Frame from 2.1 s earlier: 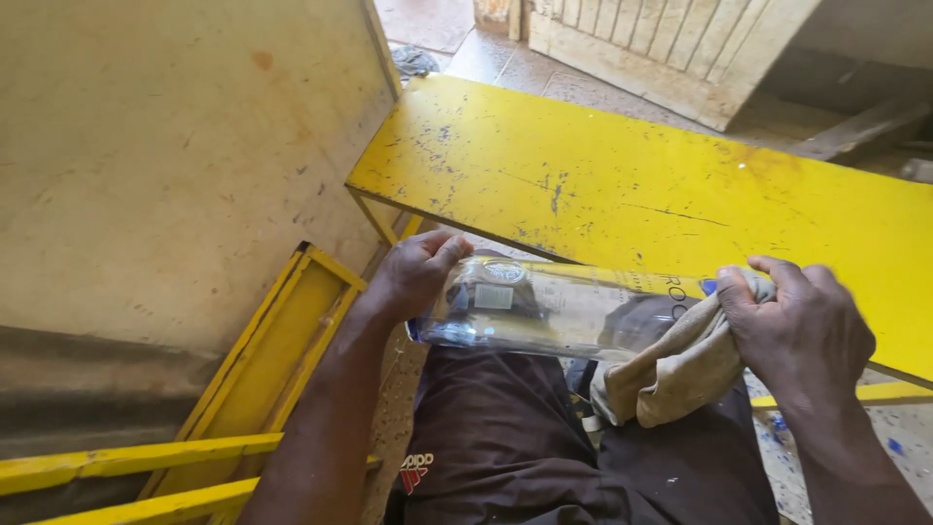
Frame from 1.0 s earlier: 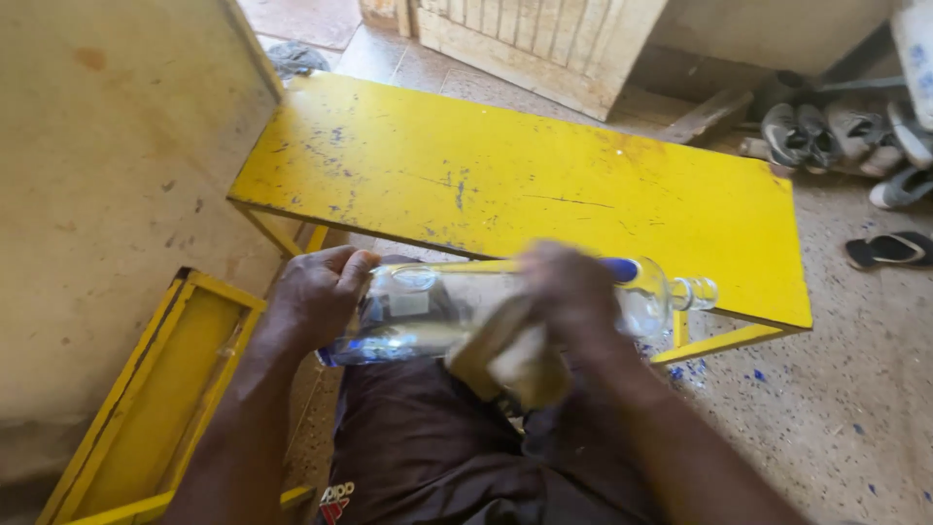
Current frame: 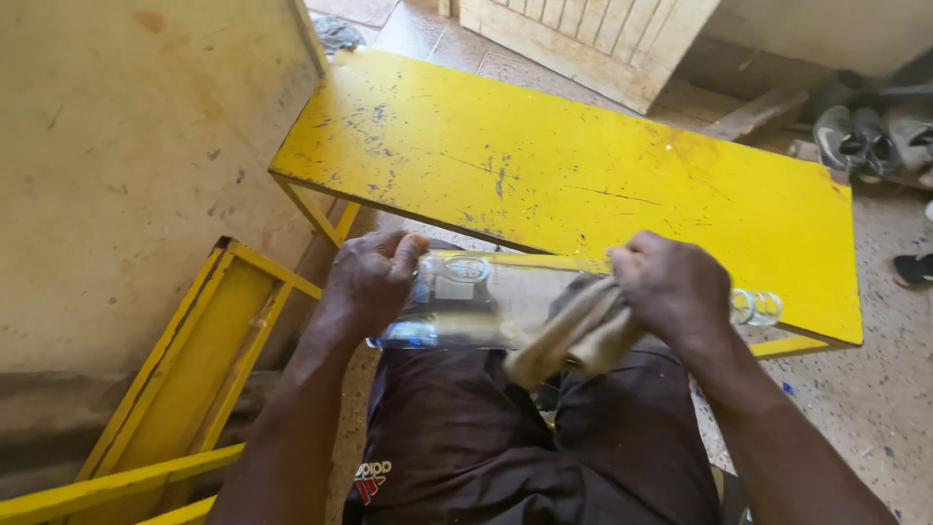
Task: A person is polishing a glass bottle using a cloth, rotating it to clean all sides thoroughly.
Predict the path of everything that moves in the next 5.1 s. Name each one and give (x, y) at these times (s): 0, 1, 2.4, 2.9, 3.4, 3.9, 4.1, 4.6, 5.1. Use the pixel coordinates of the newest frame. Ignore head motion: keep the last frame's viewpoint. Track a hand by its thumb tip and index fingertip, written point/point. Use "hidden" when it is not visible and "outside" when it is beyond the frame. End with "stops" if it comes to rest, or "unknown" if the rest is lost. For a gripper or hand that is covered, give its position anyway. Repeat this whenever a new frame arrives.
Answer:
clear glass Ciroc bottle: (561, 303) (571, 308) (575, 301) (580, 306) (566, 307) (589, 303) (582, 299) (590, 297) (595, 310)
beige cloth: (580, 330) (561, 349) (586, 320) (598, 323) (575, 341) (588, 336) (571, 341) (586, 333) (649, 353)
left hand: (415, 236)/(425, 252) (425, 246)/(426, 268) (580, 364)/(532, 271) (580, 363)/(568, 321) (518, 284)/(516, 254) (429, 229)/(432, 259) (407, 241)/(426, 235) (415, 256)/(431, 252) (457, 286)/(441, 253)
right hand: (600, 257)/(605, 273) (531, 265)/(541, 274) (602, 254)/(596, 263) (595, 262)/(590, 269) (584, 265)/(581, 260) (610, 254)/(609, 255) (552, 252)/(556, 259) (583, 249)/(585, 263) (667, 259)/(678, 270)

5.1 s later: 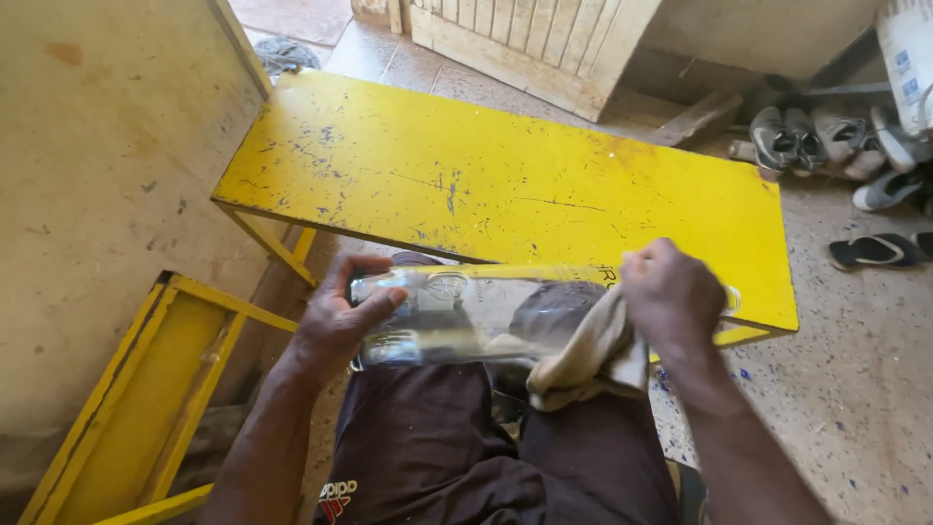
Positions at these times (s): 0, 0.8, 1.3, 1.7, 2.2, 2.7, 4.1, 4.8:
clear glass Ciroc bottle: (536, 314) (528, 310) (529, 309) (531, 300) (528, 294) (529, 309) (536, 309) (540, 316)
beige cloth: (595, 350) (550, 351) (551, 359) (548, 357) (590, 304) (584, 350) (534, 358) (603, 350)
left hand: (397, 300)/(382, 268) (392, 294)/(376, 261) (398, 288)/(381, 260) (398, 275)/(382, 256) (401, 254)/(387, 255) (399, 316)/(372, 270) (400, 321)/(377, 270) (409, 335)/(382, 276)
right hand: (604, 257)/(617, 267) (588, 264)/(589, 281) (547, 283)/(559, 286) (565, 263)/(573, 273) (507, 277)/(505, 279) (631, 279)/(633, 281) (565, 281)/(574, 285) (622, 265)/(623, 270)

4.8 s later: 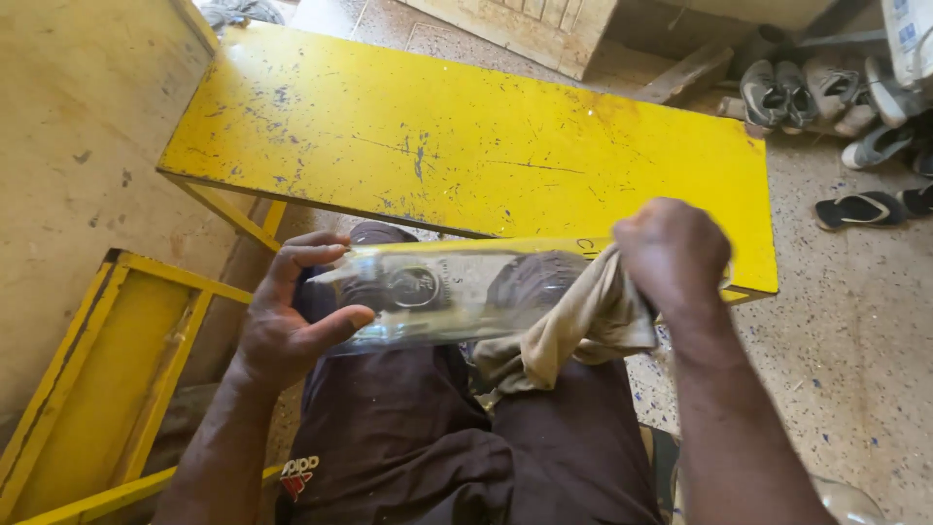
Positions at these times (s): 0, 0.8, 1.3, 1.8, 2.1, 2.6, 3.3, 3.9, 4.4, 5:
clear glass Ciroc bottle: (510, 289) (512, 287) (523, 286) (525, 281) (505, 283) (513, 271) (518, 269) (526, 270) (519, 270) (510, 268)
beige cloth: (580, 321) (401, 316) (548, 308) (543, 307) (528, 307) (514, 323) (473, 300) (456, 337) (547, 328) (440, 311)
left hand: (369, 312)/(339, 250) (337, 303)/(340, 256) (368, 259)/(378, 242) (110, 264)/(112, 257) (307, 216)/(325, 214) (290, 259)/(312, 244) (380, 219)/(380, 242) (376, 223)/(379, 229) (368, 222)/(371, 233) (370, 225)/(366, 235)
right hand: (600, 233)/(601, 237) (334, 300)/(367, 309) (574, 228)/(573, 237) (578, 234)/(576, 243) (550, 237)/(556, 232) (508, 262)/(530, 218) (440, 248)/(442, 258) (429, 252)/(436, 258) (454, 265)/(456, 265) (451, 266)/(459, 253)

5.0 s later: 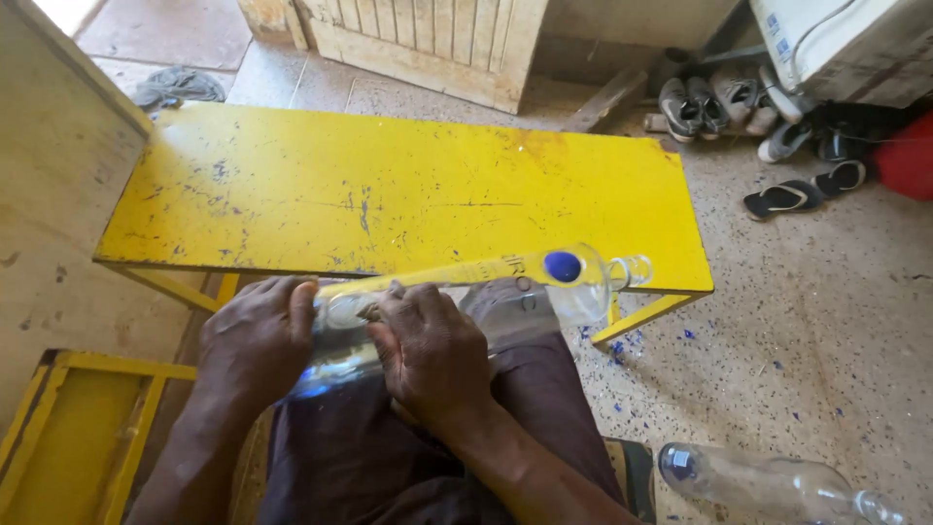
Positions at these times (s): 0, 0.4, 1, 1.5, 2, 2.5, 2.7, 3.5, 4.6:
clear glass Ciroc bottle: (459, 311) (460, 317) (456, 312) (450, 314) (463, 315) (462, 317) (451, 323) (454, 330) (470, 331)
beige cloth: (394, 365) (549, 332) (457, 375) (368, 387) (389, 406) (377, 398) (525, 360) (416, 395) (620, 348)
left hand: (314, 290)/(313, 299) (320, 297)/(321, 287) (314, 284)/(319, 305) (305, 284)/(313, 309) (311, 292)/(315, 314) (307, 301)/(313, 292) (291, 318)/(297, 297) (233, 347)/(270, 307) (278, 329)/(281, 311)
right hand: (398, 319)/(405, 304) (569, 235)/(580, 243) (466, 292)/(468, 284) (354, 347)/(376, 336) (384, 316)/(398, 319) (372, 319)/(379, 321) (536, 246)/(536, 253) (431, 287)/(425, 277) (662, 246)/(657, 256)

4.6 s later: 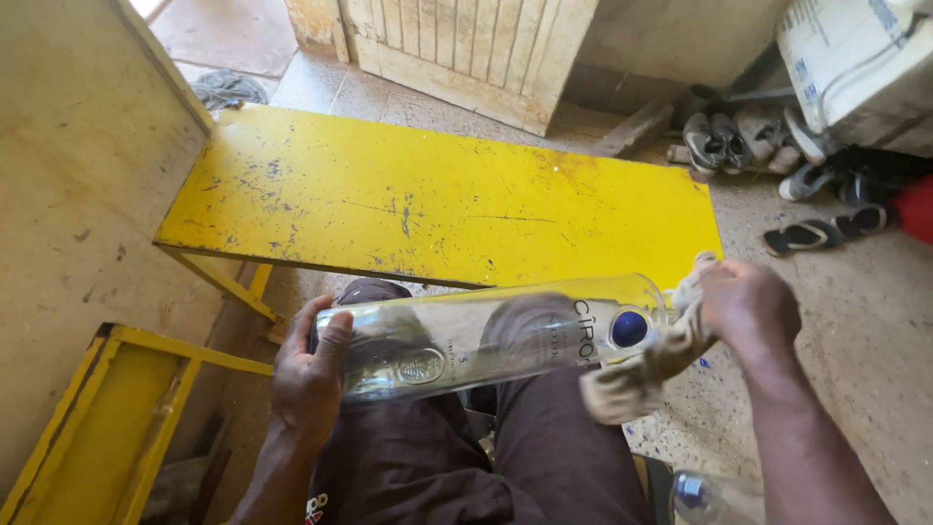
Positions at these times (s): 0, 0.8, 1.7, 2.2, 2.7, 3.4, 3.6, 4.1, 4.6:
beige cloth: (649, 362) (618, 343) (478, 382) (338, 332) (561, 396) (519, 392) (411, 396) (561, 376) (517, 386)
left hand: (336, 318)/(334, 303) (333, 337)/(322, 288) (298, 291)/(339, 291) (319, 298)/(348, 294) (317, 337)/(352, 307) (313, 309)/(347, 303) (311, 300)/(335, 296) (361, 296)/(361, 294) (354, 297)/(355, 295)
right hand: (695, 266)/(689, 275) (618, 278)/(629, 282) (487, 308)/(495, 299) (351, 342)/(359, 337) (568, 298)/(579, 310) (499, 303)/(500, 326) (411, 343)/(421, 332) (447, 326)/(443, 330) (515, 302)/(520, 298)

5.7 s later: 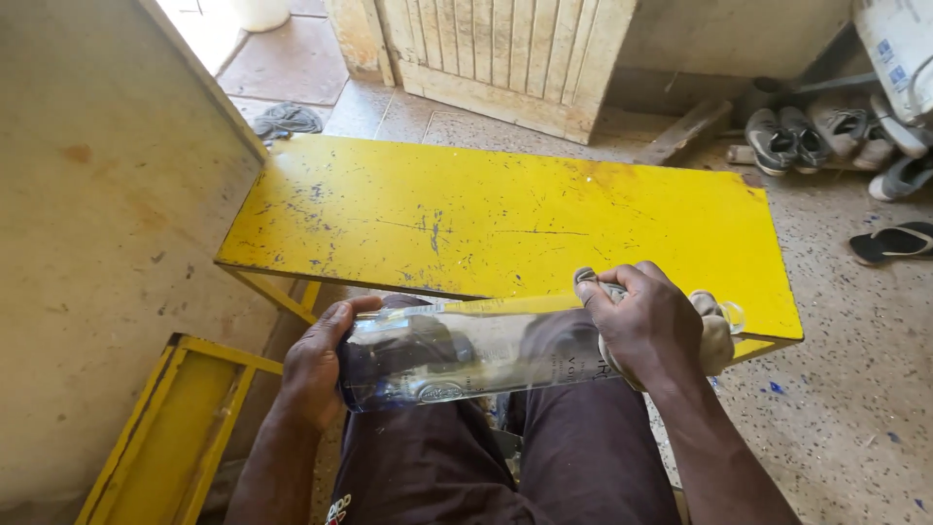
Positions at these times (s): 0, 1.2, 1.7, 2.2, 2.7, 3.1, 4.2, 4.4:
clear glass Ciroc bottle: (532, 343) (527, 329) (533, 329) (528, 332) (525, 334) (528, 331) (528, 287) (527, 301)
beige cloth: (700, 332) (427, 323) (489, 370) (491, 369) (498, 361) (399, 339) (375, 266) (367, 278)
left hand: (344, 305)/(370, 293) (395, 304)/(400, 293) (440, 322)/(415, 291) (458, 341)/(453, 301) (506, 322)/(477, 301) (353, 327)/(363, 301) (391, 226)/(388, 260) (392, 251)/(389, 279)
right hand: (583, 286)/(594, 281) (406, 357)/(417, 359) (459, 281)/(466, 290) (490, 309)/(474, 290) (503, 279)/(495, 259) (553, 264)/(554, 264) (598, 219)/(620, 258) (581, 225)/(619, 267)

